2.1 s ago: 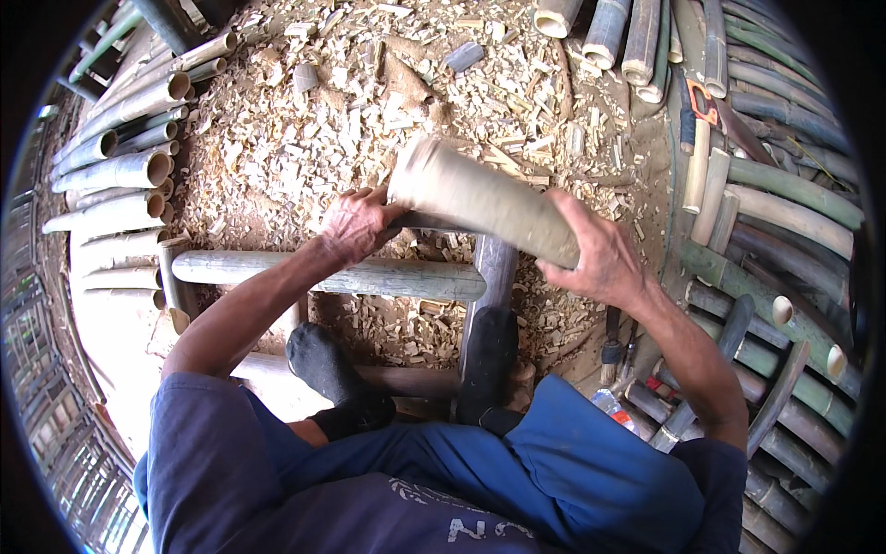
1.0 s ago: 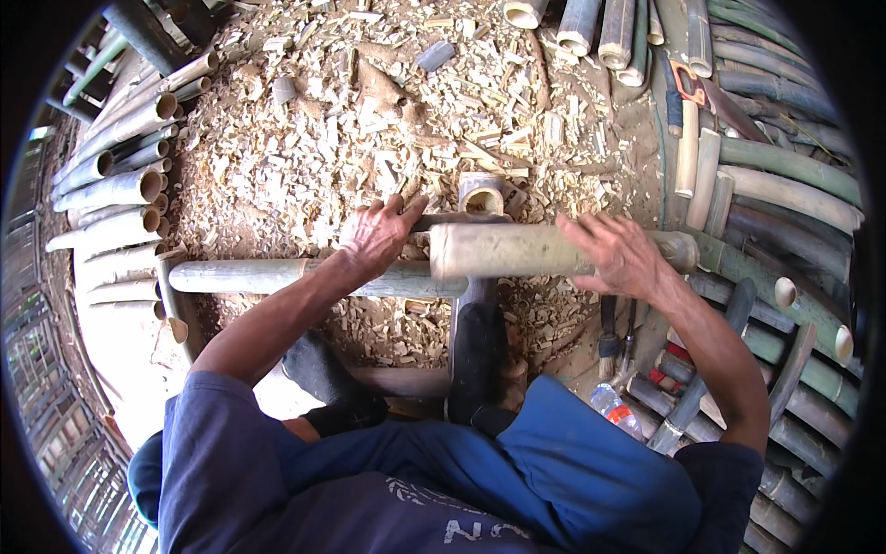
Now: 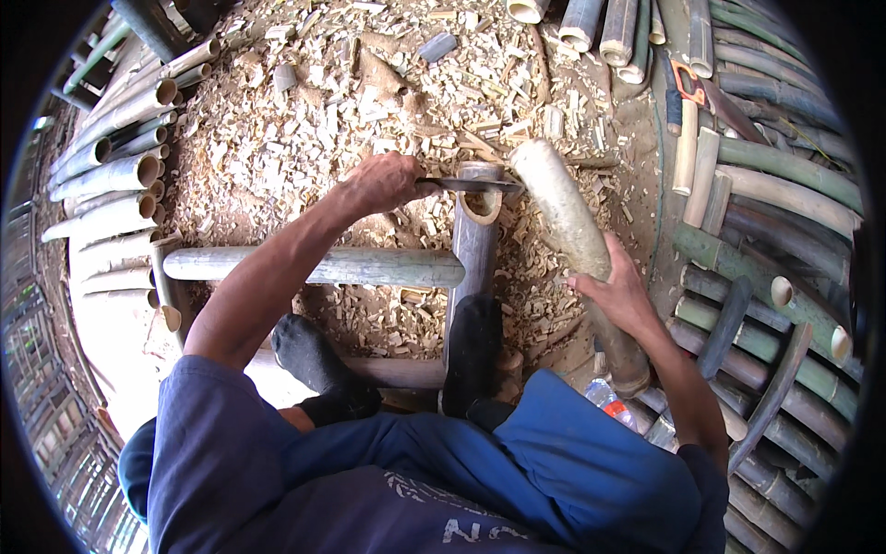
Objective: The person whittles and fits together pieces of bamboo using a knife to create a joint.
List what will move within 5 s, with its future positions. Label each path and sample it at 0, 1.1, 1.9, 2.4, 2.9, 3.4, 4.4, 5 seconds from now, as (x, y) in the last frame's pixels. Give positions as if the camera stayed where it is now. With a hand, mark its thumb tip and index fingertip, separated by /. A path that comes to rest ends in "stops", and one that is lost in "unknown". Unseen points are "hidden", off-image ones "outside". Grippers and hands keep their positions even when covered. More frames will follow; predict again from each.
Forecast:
thick pale bamboo section: (587, 256) (601, 247) (624, 174) stops
long knife with wrapped handle: (446, 183) (431, 166) (352, 111) stops
curved carving knife with black handle: (605, 329) (605, 329) (605, 329) (605, 329) (619, 337) (539, 210) hidden hidden
left hand: (435, 192)/(416, 192) (404, 178)/(406, 144) (245, 284)/(251, 253) (203, 222)/(202, 191) (257, 258)/(260, 209) (566, 301)/(635, 282) (525, 162)/(475, 99) (551, 272)/(577, 190)
right hand: (574, 277)/(595, 239) (584, 273)/(609, 235) (640, 216)/(649, 208) (601, 323)/(616, 308) (623, 353)/(617, 319) (544, 275)/(555, 236) (505, 163)/(503, 159) (532, 264)/(531, 241)

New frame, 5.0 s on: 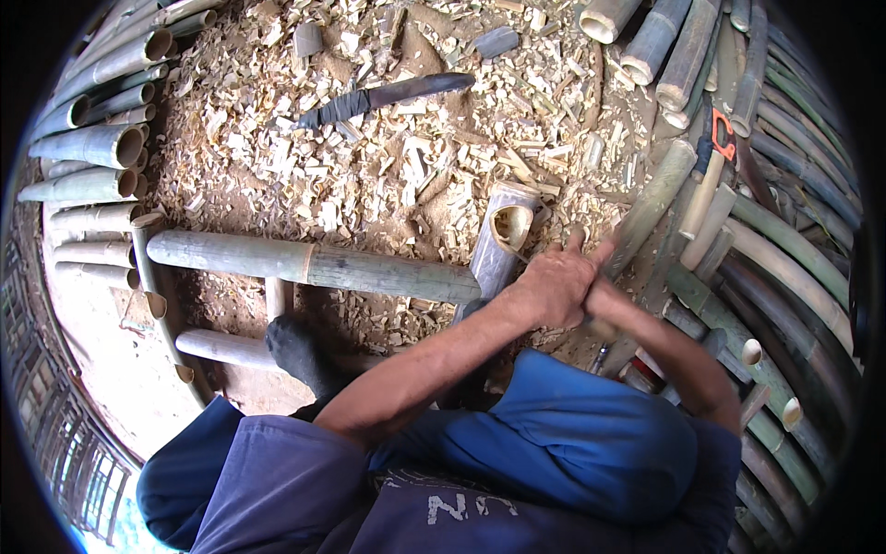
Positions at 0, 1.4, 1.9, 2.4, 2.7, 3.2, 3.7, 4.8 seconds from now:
curved carving knife with black handle: hidden (463, 279) (482, 300) (466, 260) (495, 293) (473, 270) (510, 291) (449, 251)
left hand: (564, 308)/(607, 236) (410, 300)/(411, 274) (459, 345)/(447, 322) (416, 280)/(420, 261) (492, 349)/(475, 336) (425, 291)/(427, 274) (514, 339)/(487, 320) (432, 294)/(408, 269)
right hand: (541, 287)/(543, 261) (491, 256)/(461, 263) (500, 260)/(489, 278) (499, 255)/(476, 254) (509, 257)/(498, 278) (502, 259)/(475, 262) (512, 261)/(501, 277) (478, 227)/(463, 226)

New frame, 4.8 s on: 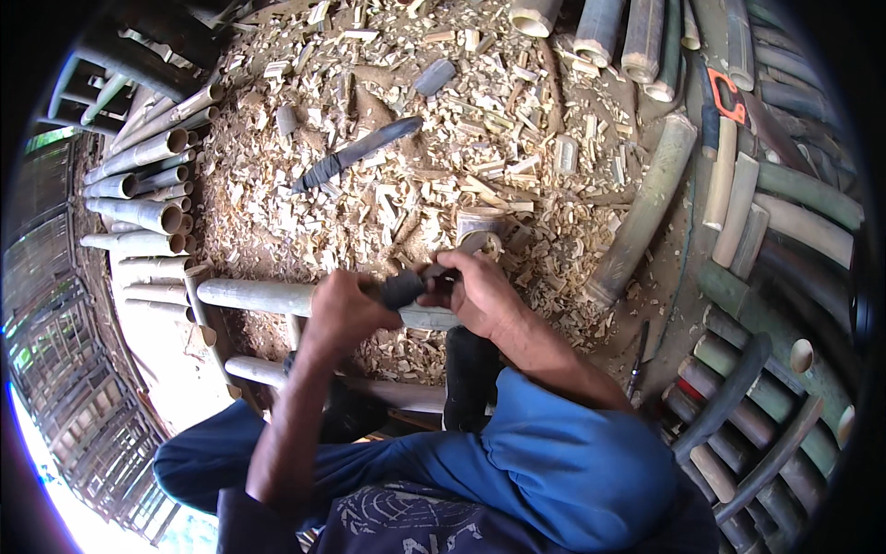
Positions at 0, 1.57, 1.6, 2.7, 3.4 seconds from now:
left hand: (398, 323)/(381, 302) (460, 252)/(454, 248) (452, 256)/(445, 252) (521, 234)/(496, 171) (517, 215)/(483, 146)
right hand: (443, 257)/(429, 258) (482, 234)/(465, 230) (480, 236)/(461, 232) (516, 211)/(517, 210) (500, 203)/(507, 201)

